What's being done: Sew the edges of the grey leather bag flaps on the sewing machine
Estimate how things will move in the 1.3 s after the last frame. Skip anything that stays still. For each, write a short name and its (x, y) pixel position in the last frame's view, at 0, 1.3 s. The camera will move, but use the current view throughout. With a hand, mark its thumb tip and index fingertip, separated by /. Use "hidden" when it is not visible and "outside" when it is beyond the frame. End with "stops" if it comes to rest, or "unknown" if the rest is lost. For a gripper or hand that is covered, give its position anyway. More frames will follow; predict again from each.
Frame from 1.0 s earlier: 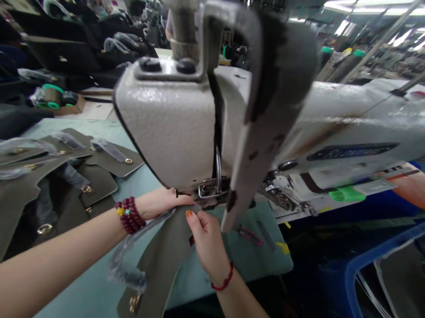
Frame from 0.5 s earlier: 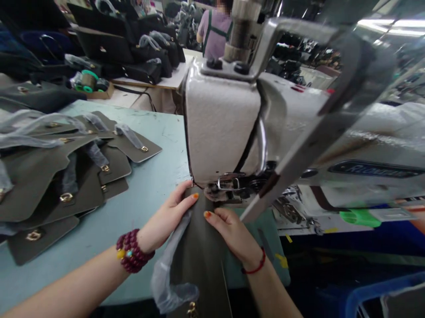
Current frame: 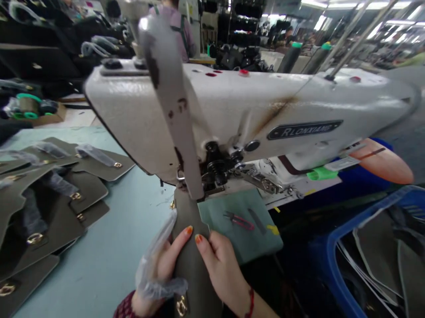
grey leather bag flap with plastic-wrapped handle: (191, 256) (183, 228)
right hand: (197, 234)/(193, 250) (193, 201)/(195, 221)

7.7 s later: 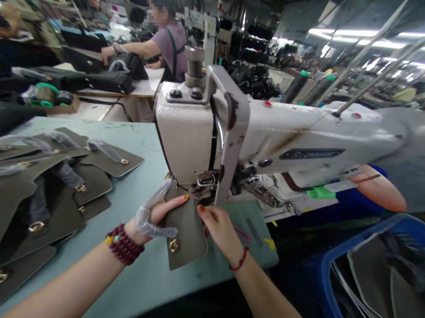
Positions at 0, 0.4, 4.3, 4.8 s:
grey leather bag flap with plastic-wrapped handle: (185, 221) (183, 218) (185, 216) (173, 210)
left hand: (192, 196)/(195, 192) (192, 197)/(194, 195) (188, 200)/(190, 185) (170, 183)/(171, 179)
right hand: (200, 208)/(199, 225) (193, 207)/(199, 224) (200, 214)/(194, 221) (194, 212)/(190, 228)

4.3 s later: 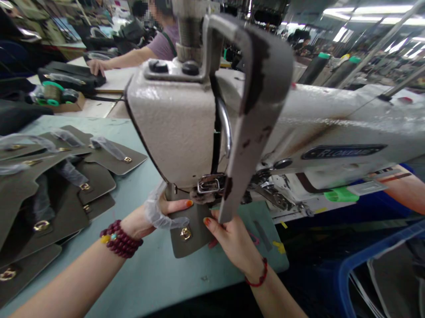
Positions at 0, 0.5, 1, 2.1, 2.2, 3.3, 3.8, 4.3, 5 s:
grey leather bag flap with plastic-wrapped handle: (189, 219) (175, 212) (179, 215) (177, 213) (177, 211) (169, 195) (166, 197) (165, 211) (141, 226)
left hand: (190, 203)/(193, 185) (171, 184)/(173, 178) (193, 218)/(195, 236) (192, 224)/(196, 227) (193, 223)/(198, 227) (190, 199)/(187, 218) (193, 206)/(196, 216) (162, 253)/(160, 239) (186, 225)/(190, 200)
right hand: (204, 218)/(198, 225) (197, 217)/(193, 233) (196, 223)/(195, 242) (199, 224)/(196, 241) (199, 221)/(195, 238) (199, 211)/(194, 224) (200, 223)/(199, 238) (211, 209)/(205, 222) (198, 206)/(196, 224)

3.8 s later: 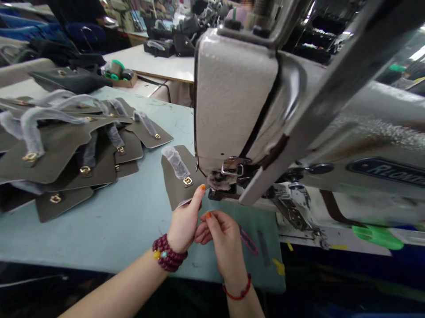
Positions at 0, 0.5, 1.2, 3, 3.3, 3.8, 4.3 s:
grey leather bag flap with plastic-wrapped handle: (181, 177) (177, 190) (154, 195) (170, 184) (169, 184) hidden hidden
left hand: (203, 193)/(204, 204) (165, 225)/(167, 213) (193, 208)/(202, 186) (184, 206)/(185, 202) (205, 189)/(206, 196) unknown
right hand: (207, 210)/(202, 224) (220, 200)/(211, 211) (209, 194)/(202, 211) (210, 190)/(196, 197) (212, 206)/(199, 215) (202, 213)/(186, 225) (199, 214)/(184, 227)

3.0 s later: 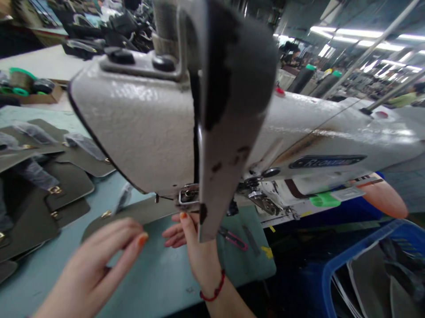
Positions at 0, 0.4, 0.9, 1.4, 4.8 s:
grey leather bag flap with plastic-wrapped handle: (136, 215) (135, 215) hidden hidden (177, 256)
left hand: (157, 238)/(158, 232) (179, 208)/(184, 214) unknown
right hand: (183, 209)/(171, 219) (189, 226)/(178, 239) (180, 237)/(166, 255) (176, 240)/(163, 259) (187, 243)/(200, 265)

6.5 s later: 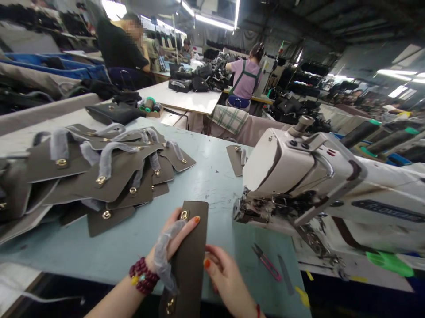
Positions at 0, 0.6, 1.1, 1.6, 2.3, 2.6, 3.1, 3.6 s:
grey leather bag flap with plastic-wrapped handle: (187, 262) (196, 264) (207, 217) stops
left hand: (198, 218)/(197, 212) (205, 220)/(203, 212) (205, 196)/(202, 190) (248, 221)/(248, 213) (248, 220)/(250, 214) (246, 221)/(248, 214) (242, 232)/(245, 227) (234, 249)/(237, 248)
right hand: (209, 257)/(202, 247) (239, 250)/(233, 246) (256, 214)/(255, 223) (260, 212)/(259, 228) (258, 210)/(249, 210) (259, 215)/(252, 214) (261, 213)/(252, 210) (262, 214)/(256, 212)

